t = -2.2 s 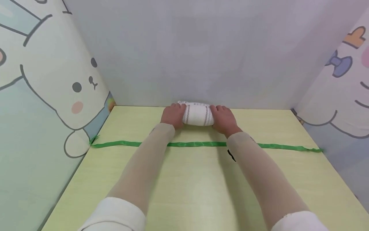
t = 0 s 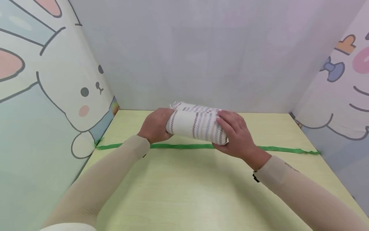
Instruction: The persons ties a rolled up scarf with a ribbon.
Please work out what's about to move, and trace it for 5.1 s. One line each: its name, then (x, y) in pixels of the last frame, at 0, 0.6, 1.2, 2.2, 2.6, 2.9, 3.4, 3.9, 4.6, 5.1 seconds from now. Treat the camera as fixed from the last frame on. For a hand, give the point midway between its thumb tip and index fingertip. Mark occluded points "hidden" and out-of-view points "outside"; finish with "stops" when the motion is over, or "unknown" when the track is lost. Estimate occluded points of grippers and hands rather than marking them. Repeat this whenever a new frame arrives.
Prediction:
rolled white striped scarf: (195, 123) (195, 132) (195, 134) (198, 121) (195, 126) (194, 130) (196, 135) (196, 142) (197, 139) (199, 139)
left hand: (174, 121) (177, 129) (179, 129) (174, 113) (176, 113) (176, 109) (185, 114) (191, 118) (196, 115) (197, 116)
right hand: (216, 130) (211, 141) (213, 143) (215, 131) (209, 138) (204, 145) (206, 156) (204, 166) (198, 163) (197, 164)

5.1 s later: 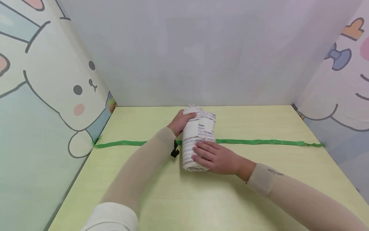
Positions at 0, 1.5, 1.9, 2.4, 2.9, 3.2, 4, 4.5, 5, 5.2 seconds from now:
green ribbon: (223, 141) (223, 141) (223, 141) (223, 141) (223, 141) (223, 141) (217, 141) (179, 142) stops
left hand: (196, 113) (194, 114) (193, 115) (185, 115) (184, 124) (181, 130) (180, 139) (177, 143) stops
right hand: (197, 163) (199, 166) (198, 166) (203, 147) (217, 135) (220, 137) (221, 142) stops

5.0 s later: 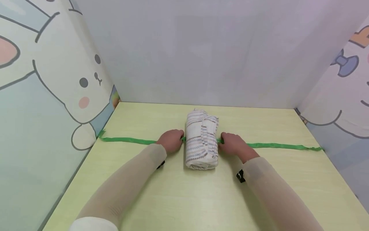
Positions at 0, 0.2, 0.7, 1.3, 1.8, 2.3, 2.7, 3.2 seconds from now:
green ribbon: (184, 139) (183, 139) (182, 137) (182, 130) (185, 128) (187, 128) (187, 129) (188, 125)
left hand: (181, 141) (179, 141) (174, 137) (180, 131) (185, 131) (183, 134) (186, 136) (191, 125)
right hand: (222, 144) (223, 143) (227, 138) (222, 133) (216, 130) (220, 132) (217, 135) (216, 125)

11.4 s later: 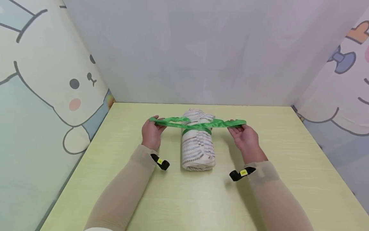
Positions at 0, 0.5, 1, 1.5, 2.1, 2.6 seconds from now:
left hand: (155, 118) (145, 123) (133, 125) (128, 128) (130, 133) (114, 129)
right hand: (242, 121) (248, 122) (256, 120) (258, 120) (258, 125) unknown

